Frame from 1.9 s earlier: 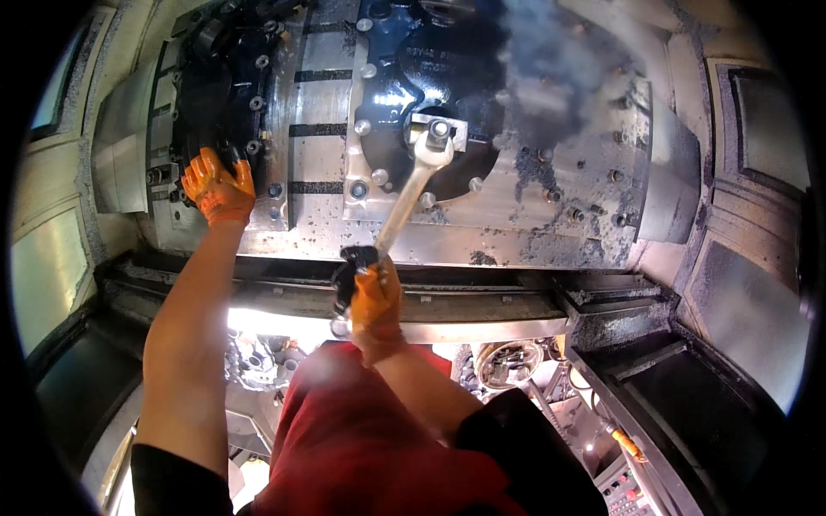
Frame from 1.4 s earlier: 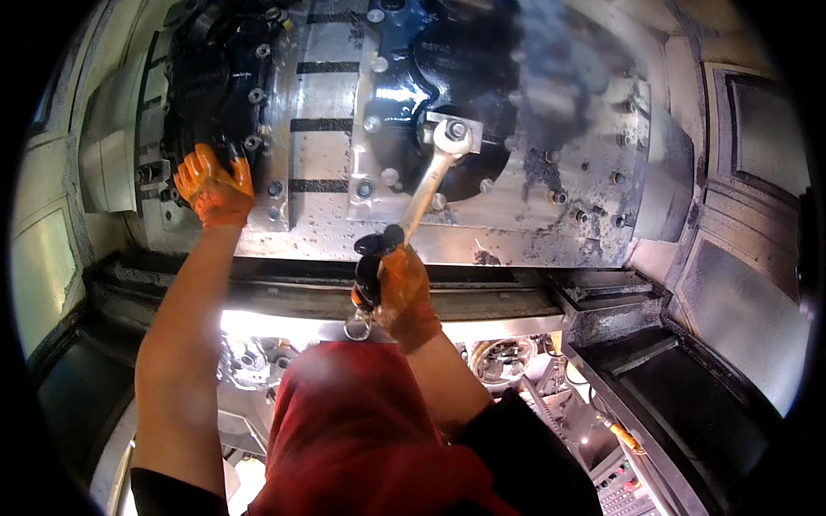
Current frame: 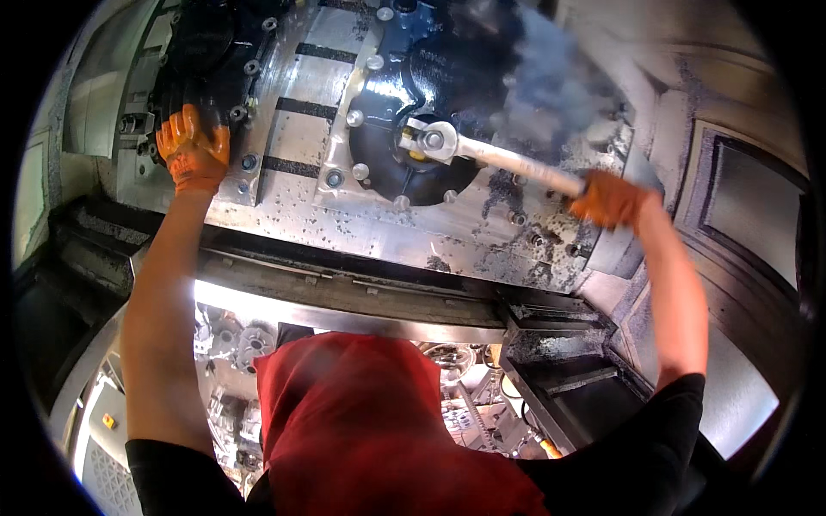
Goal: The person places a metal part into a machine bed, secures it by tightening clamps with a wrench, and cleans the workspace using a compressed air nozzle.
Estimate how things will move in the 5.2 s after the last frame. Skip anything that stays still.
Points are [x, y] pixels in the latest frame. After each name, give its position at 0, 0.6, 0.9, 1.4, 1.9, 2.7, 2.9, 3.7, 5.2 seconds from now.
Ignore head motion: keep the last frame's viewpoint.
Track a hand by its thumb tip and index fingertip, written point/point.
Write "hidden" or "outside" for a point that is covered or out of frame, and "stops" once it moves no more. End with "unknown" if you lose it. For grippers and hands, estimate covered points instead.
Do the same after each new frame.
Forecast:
silver combination wrench: [523, 165] [466, 64] [361, 54] [357, 26] [367, 6] [426, 72] [419, 74] [398, 60] [295, 108]
left hand: [218, 123]/[193, 103] [236, 129]/[206, 107] [228, 137]/[196, 111] [215, 132]/[198, 137] [218, 138]/[190, 121] [239, 133]/[210, 111] [230, 135]/[198, 112] [233, 136]/[206, 114] [226, 119]/[199, 101]
right hand: [575, 184]/[583, 175] [411, 73]/[371, 84] [293, 65]/[267, 80] [281, 13]/[266, 19] outside [377, 120]/[357, 133] [381, 125]/[359, 147] [360, 115]/[373, 134] [459, 162]/[459, 119]

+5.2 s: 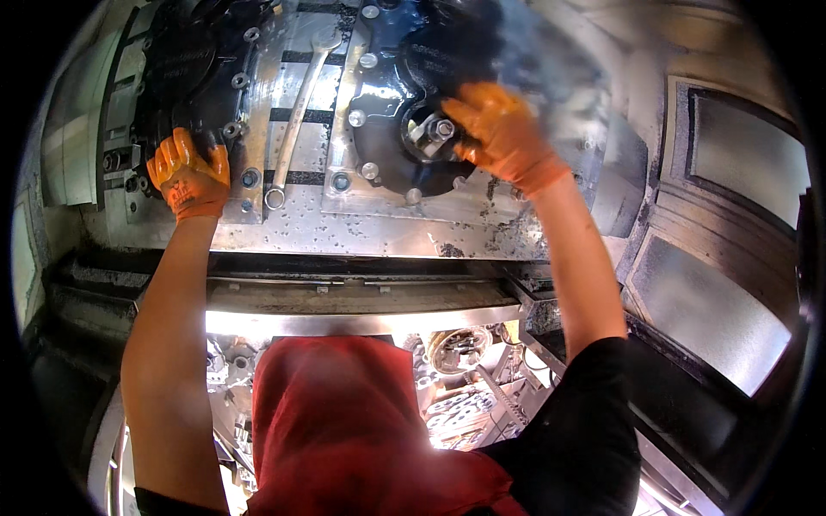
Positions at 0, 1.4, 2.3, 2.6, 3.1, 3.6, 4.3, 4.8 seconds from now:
slotted metal clamp plate: [432, 133] [306, 145] [306, 145] [306, 145] [306, 145] hidden hidden hidden
slotted metal clamp plate: hidden [452, 14] [478, 76] [312, 72] [299, 45] hidden hidden hidden
orange air blow gun: [595, 412] [595, 412] [595, 412] [595, 412] [595, 412] [595, 412] [598, 392] [621, 461]
left hand: [214, 142]/[183, 127] [215, 163]/[180, 144] [219, 164]/[183, 145] [210, 159]/[177, 143] [211, 132]/[182, 117] [216, 321]/[212, 318] [297, 372]/[292, 361] [292, 391]/[285, 385]
right hand: [459, 149]/[454, 107] [473, 30]/outside [476, 85]/[488, 83] [311, 72]/[354, 68] [444, 354]/[458, 343] [532, 382]/[534, 377] [564, 344]/[549, 342] [605, 402]/[605, 397]

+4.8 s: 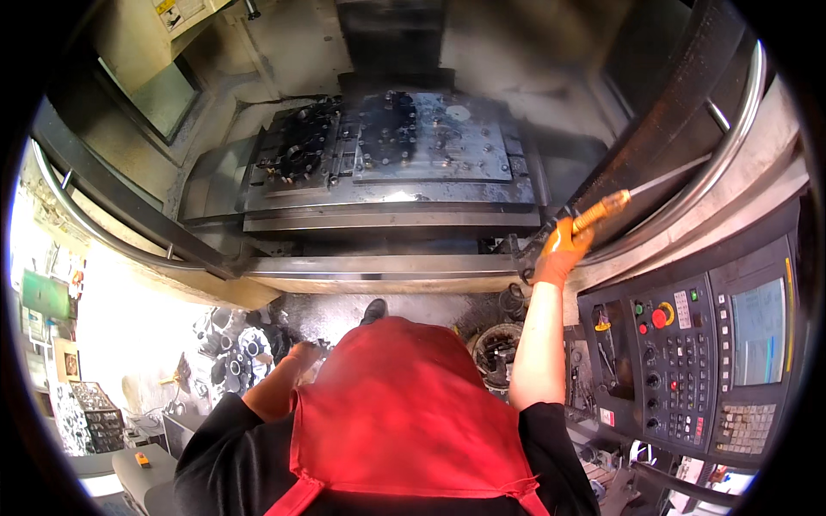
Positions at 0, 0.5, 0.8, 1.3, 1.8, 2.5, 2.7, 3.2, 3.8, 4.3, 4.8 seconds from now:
orange air blow gun: [599, 212] [451, 302] [457, 325] [367, 316] [429, 297] [421, 278] [430, 267] [473, 238] [459, 197] [471, 185] [466, 176]
left hand: [326, 351]/[324, 354] [434, 295]/[438, 293] [450, 326]/[457, 324] [290, 348]/[295, 349] [280, 382]/[283, 382] [261, 396]/[265, 396] [268, 399]/[268, 403] [294, 371]/[291, 375] [302, 395]/[299, 402] [300, 393]/[299, 399] [304, 411]/[304, 416]
right hand: [571, 221]/[571, 222] [437, 320]/[451, 307] [440, 343]/[449, 331] [375, 327]/[380, 329] [434, 292]/[433, 300] [421, 277]/[420, 285] [428, 272]/[428, 280] [452, 253]/[454, 259] [449, 212]/[450, 222] [456, 197]/[458, 211] [453, 190]/[457, 203]

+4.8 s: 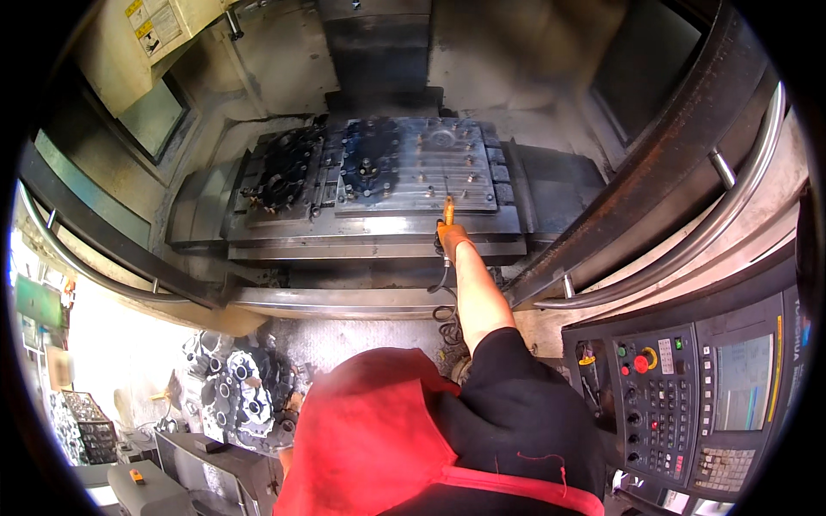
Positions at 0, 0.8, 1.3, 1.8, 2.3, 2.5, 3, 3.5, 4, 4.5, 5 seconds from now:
orange air blow gun: [448, 212] [444, 201] [437, 249] [445, 217] [455, 202] [441, 199] [424, 259] [404, 287] [411, 252] [417, 218] [433, 185]
left hand: [291, 437]/[291, 442] [272, 429]/[272, 433] [251, 386]/[253, 390] [270, 413]/[273, 417] [266, 386]/[271, 391] [277, 375]/[279, 380] [272, 345]/[275, 344] [287, 312]/[289, 311] [260, 400]/[262, 402] [246, 386]/[249, 387] [251, 379]/[254, 381]
right hand: [435, 223]/[439, 235] [435, 214]/[437, 226] [418, 256]/[421, 270] [422, 240]/[437, 250] [432, 219]/[440, 228] [423, 213]/[430, 225] [404, 267]/[414, 279] [381, 296]/[382, 305] [397, 259]/[402, 272] [399, 223]/[396, 235] [414, 190]/[415, 203]

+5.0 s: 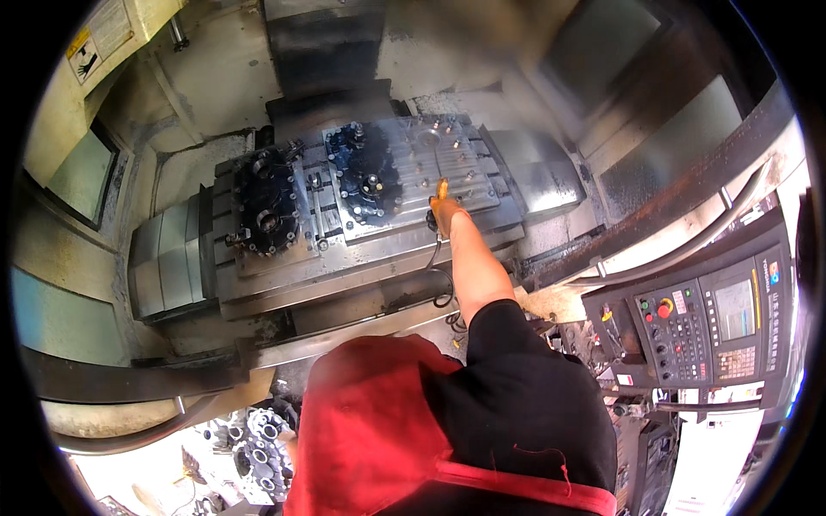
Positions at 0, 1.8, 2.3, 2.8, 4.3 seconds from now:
orange air blow gun: [443, 191] [456, 227] [482, 273] [484, 283] [467, 223]
left hand: [301, 441]/[304, 441] [312, 449]/[316, 452] [370, 281]/[360, 263] [435, 193]/[427, 180] [430, 195]/[424, 182]
right hand: [423, 200]/[427, 213] [439, 240]/[444, 253] [471, 289]/[475, 290] [477, 296]/[478, 295] [460, 232]/[464, 245]

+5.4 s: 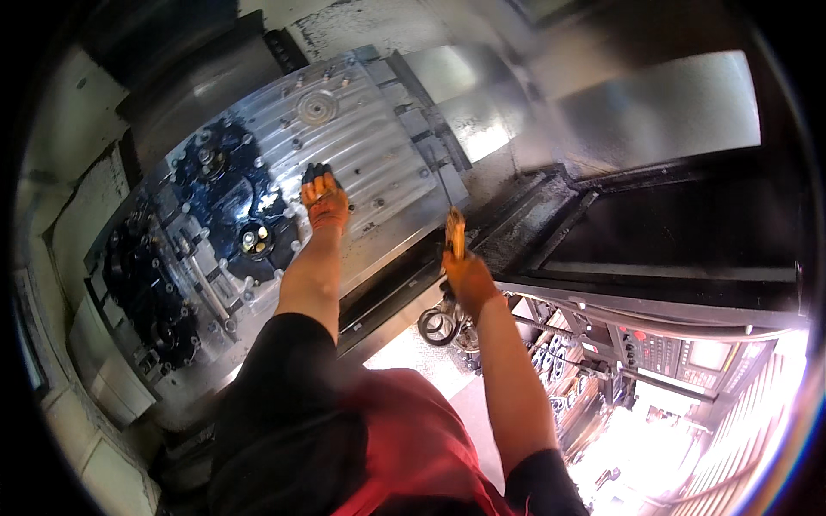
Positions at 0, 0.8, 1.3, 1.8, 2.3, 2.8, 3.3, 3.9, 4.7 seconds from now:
orange air blow gun: [456, 233] [469, 177] [441, 242] [443, 243] [372, 163] [351, 166] [350, 159] [425, 204] [380, 211]
right hand: [442, 256]/[448, 262] [482, 197]/[491, 199] [430, 259]/[432, 267] [430, 264]/[432, 269] [367, 189]/[383, 201] [344, 191]/[363, 205] [343, 184]/[361, 200] [417, 220]/[422, 231] [378, 236]/[386, 239]

